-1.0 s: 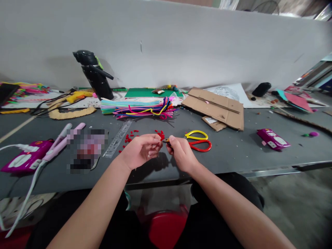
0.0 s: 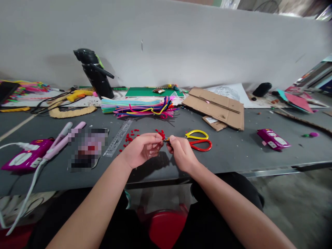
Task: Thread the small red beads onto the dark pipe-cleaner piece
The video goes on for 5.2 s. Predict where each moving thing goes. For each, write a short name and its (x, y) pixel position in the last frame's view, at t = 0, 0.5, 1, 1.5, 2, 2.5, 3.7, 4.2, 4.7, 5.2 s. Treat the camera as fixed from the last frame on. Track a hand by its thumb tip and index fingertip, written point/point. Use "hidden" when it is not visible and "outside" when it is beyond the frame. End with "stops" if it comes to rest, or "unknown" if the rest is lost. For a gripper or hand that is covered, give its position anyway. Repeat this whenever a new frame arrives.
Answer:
black and gold lighter with red button: (169, 142) (171, 142) (172, 141) (173, 141) (173, 140) (172, 140) (173, 139) (173, 139) (178, 139) (173, 142)
small red pipe-cleaner piece: (163, 139) (164, 139) (164, 136) (166, 136) (167, 136) (167, 136) (167, 134) (167, 135) (130, 146) (138, 152)
left hand: (161, 141)/(157, 145) (162, 142)/(158, 144) (164, 138)/(162, 141) (163, 140)/(165, 142) (163, 141)/(165, 141) (163, 141)/(166, 142) (163, 139)/(166, 139) (164, 140)/(167, 139) (132, 145)/(129, 148) (137, 153)/(133, 157)
right hand: (171, 135)/(171, 152) (173, 133)/(173, 151) (174, 133)/(175, 151) (175, 133)/(175, 149) (174, 133)/(174, 149) (174, 132)/(174, 149) (175, 132)/(174, 148) (175, 131)/(174, 148) (179, 128)/(179, 147) (172, 133)/(176, 151)

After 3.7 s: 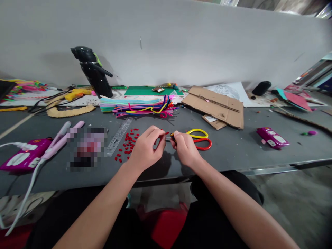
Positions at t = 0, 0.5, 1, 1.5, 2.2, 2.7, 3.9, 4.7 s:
black and gold lighter with red button: (173, 138) (173, 138) (178, 138) (173, 141) (173, 143) (179, 136) (171, 131) (169, 134)
small red pipe-cleaner piece: (167, 133) (167, 134) (130, 145) (138, 152) (137, 151) hidden hidden hidden
left hand: (163, 139)/(166, 138) (163, 139)/(167, 139) (131, 145)/(129, 148) (137, 152)/(133, 157) (130, 143)/(123, 147) (154, 137)/(155, 136) (160, 132)/(158, 136) (158, 138)/(159, 141)
right hand: (175, 131)/(174, 147) (175, 130)/(174, 147) (179, 127)/(179, 146) (172, 132)/(176, 150) (173, 134)/(177, 150) (174, 139)/(175, 141) (161, 132)/(164, 139) (161, 135)/(163, 143)

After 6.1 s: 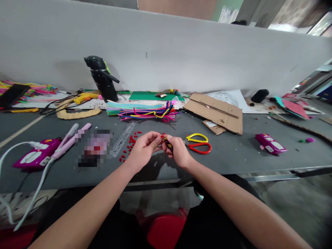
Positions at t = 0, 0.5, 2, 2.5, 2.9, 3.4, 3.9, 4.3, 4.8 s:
left hand: (163, 138)/(162, 141) (165, 138)/(163, 141) (165, 138)/(162, 142) (165, 138)/(162, 142) (165, 139)/(163, 143) (164, 141)/(166, 145) (164, 145)/(169, 147) stops
right hand: (167, 136)/(165, 149) (167, 135)/(165, 149) (169, 134)/(166, 151) (168, 134)/(166, 151) (169, 137)/(167, 150) (169, 135)/(168, 153) (171, 140)/(172, 156) (172, 141)/(169, 155) (171, 141)/(168, 155)

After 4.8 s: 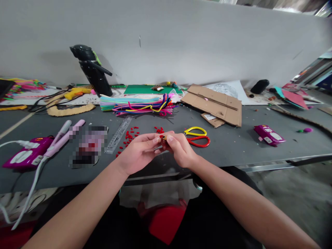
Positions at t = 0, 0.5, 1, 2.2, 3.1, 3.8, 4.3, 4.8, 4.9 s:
black and gold lighter with red button: (165, 139) (166, 139) (165, 139) (175, 135) (168, 139) (174, 143) (171, 146) (169, 145) (169, 145)
small red pipe-cleaner piece: (161, 137) (161, 137) (161, 137) (151, 131) (161, 138) stops
left hand: (162, 139)/(166, 142) (162, 140)/(168, 141) (162, 140)/(168, 141) (149, 137)/(151, 136) (155, 141)/(159, 141) (154, 142)/(157, 138) (153, 140)/(157, 137) (151, 141)/(157, 139) (152, 141)/(157, 140)
right hand: (167, 136)/(164, 150) (168, 134)/(163, 148) (168, 134)/(164, 149) (167, 139)/(165, 141) (169, 133)/(174, 148) (171, 126)/(167, 147) (168, 133)/(169, 151) (167, 134)/(167, 149) (167, 135)/(167, 149)

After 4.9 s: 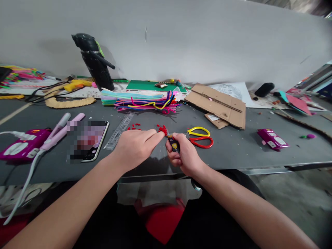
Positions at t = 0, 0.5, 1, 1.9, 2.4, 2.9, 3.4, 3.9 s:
small red pipe-cleaner piece: (165, 133) (164, 133) (164, 140) (169, 142) (170, 141) (169, 138) (159, 130) (166, 138)
left hand: (156, 139)/(161, 138) (158, 138)/(162, 138) (164, 142)/(160, 146) (168, 145)/(167, 148) (167, 144)/(167, 148) (167, 142)/(166, 147) (160, 135)/(160, 138) (163, 143)/(161, 143)
right hand: (172, 133)/(171, 148) (174, 128)/(172, 149) (179, 134)/(178, 152) (179, 135)/(178, 155) (179, 136)/(177, 155) (179, 133)/(175, 153) (180, 132)/(177, 155) (175, 131)/(175, 154)

